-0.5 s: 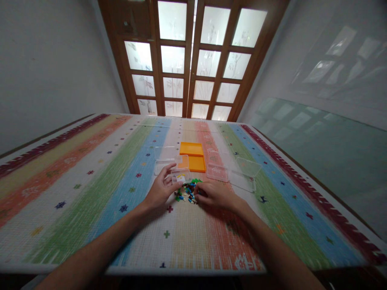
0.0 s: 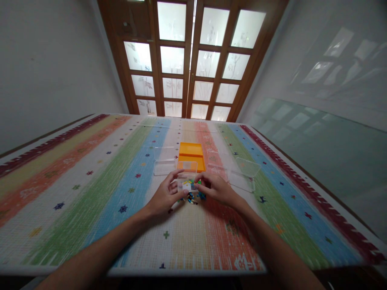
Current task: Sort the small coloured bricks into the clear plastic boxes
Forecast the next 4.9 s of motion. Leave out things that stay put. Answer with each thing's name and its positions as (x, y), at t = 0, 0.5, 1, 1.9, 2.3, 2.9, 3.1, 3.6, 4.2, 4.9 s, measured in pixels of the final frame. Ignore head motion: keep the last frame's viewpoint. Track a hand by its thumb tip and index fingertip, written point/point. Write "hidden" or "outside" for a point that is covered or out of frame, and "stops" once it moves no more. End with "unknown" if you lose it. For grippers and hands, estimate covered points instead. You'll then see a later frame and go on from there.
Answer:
small clear hinged plastic box with label: (187, 177) (188, 178) (179, 171) (179, 171) (183, 174) (188, 180) (187, 177) (178, 170) stops
left hand: (189, 192)/(186, 171) (190, 194)/(186, 172) (184, 183)/(177, 166) (183, 182)/(176, 166) (186, 187)/(181, 168) (190, 195)/(187, 174) (189, 192)/(185, 172) (181, 182)/(175, 165) stops
right hand: (195, 186)/(195, 186) (197, 184)/(195, 187) (200, 193)/(196, 195) (195, 195)/(193, 197) (195, 185)/(195, 186) (196, 185)/(194, 187) (198, 180)/(196, 183) (197, 202)/(191, 203) stops

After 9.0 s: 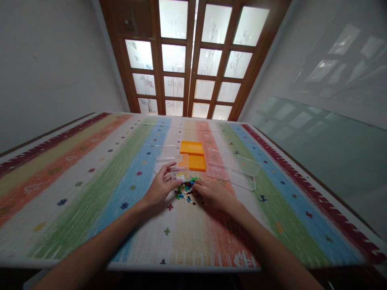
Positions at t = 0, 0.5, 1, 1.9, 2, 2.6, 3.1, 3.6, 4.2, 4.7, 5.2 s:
small clear hinged plastic box with label: (179, 168) (179, 168) (186, 174) (188, 176) (189, 175) (188, 175) (178, 166) stops
left hand: (183, 180)/(178, 164) (182, 180)/(177, 164) (187, 188)/(184, 169) (190, 191)/(187, 173) (189, 190)/(186, 172) (189, 190)/(186, 171) (181, 179)/(176, 162) stops
right hand: (197, 192)/(195, 195) (195, 193)/(194, 195) (197, 179)/(194, 181) (199, 181)/(193, 182) (200, 180)/(194, 181) (198, 178)/(196, 180) (204, 188)/(198, 185) (202, 190)/(194, 187) (201, 189)/(194, 189) stops

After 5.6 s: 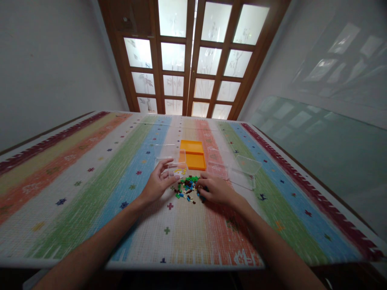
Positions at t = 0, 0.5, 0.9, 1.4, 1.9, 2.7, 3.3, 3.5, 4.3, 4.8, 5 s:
left hand: (179, 176)/(174, 161) (180, 177)/(175, 161) (181, 178)/(175, 162) (180, 178)/(175, 162) (180, 178)/(175, 162) (181, 178)/(175, 162) (181, 178)/(176, 162) (184, 183)/(179, 165) (183, 181)/(179, 164) (177, 173)/(171, 158) (177, 173)/(171, 159)
right hand: (200, 189)/(196, 191) (199, 189)/(198, 191) (199, 190)/(197, 192) (199, 190)/(197, 192) (199, 189)/(197, 190) (198, 187)/(196, 188) (197, 186)/(197, 188) (196, 180)/(194, 181) (200, 176)/(194, 176) (197, 186)/(189, 184) (197, 185)/(190, 184)

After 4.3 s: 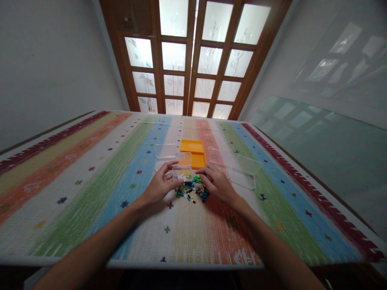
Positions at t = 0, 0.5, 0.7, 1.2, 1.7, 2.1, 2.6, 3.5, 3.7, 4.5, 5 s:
small clear hinged plastic box with label: (182, 167) (173, 162) (174, 163) (174, 162) (175, 163) (174, 160) (162, 153) (146, 158) stops
left hand: (184, 181)/(179, 163) (177, 172)/(171, 158) (177, 173)/(172, 158) (177, 173)/(172, 159) (178, 174)/(172, 159) (177, 172)/(171, 158) (163, 163)/(156, 150) (145, 170)/(139, 162) (144, 169)/(140, 163) (150, 164)/(148, 158) (161, 174)/(160, 166)
right hand: (200, 175)/(194, 176) (197, 186)/(189, 184) (197, 185)/(190, 184) (201, 184)/(195, 183) (201, 182)/(191, 177) (199, 184)/(187, 180) (199, 185)/(191, 185) (208, 181)/(201, 180) (211, 179)/(205, 179) (210, 184)/(205, 184) (210, 186)/(204, 185)

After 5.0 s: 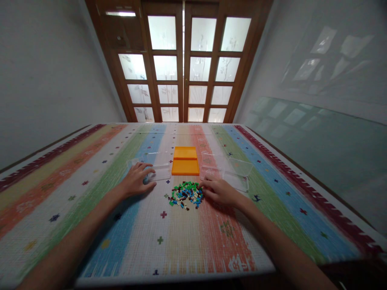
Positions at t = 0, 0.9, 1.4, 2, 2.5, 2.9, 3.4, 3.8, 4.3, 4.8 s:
larger clear hinged plastic box: (159, 167) (158, 162) (163, 161) (167, 161) (169, 164) (169, 164) (171, 165) (173, 166) (175, 169) (169, 165)
left hand: (155, 183)/(154, 175) (156, 172)/(156, 173) (162, 165)/(163, 165) (168, 176)/(167, 175) (169, 180)/(162, 160) (169, 180)/(158, 158) (170, 180)/(159, 159) (173, 183)/(162, 160) (176, 188)/(165, 162) (170, 181)/(159, 160)
right hand: (203, 191)/(198, 191) (202, 193)/(198, 194) (203, 195)/(201, 197) (202, 195)/(202, 197) (201, 195)/(198, 197) (203, 196)/(198, 197) (201, 193)/(203, 196) (194, 175)/(195, 179) (185, 176)/(185, 178) (185, 190)/(182, 191)

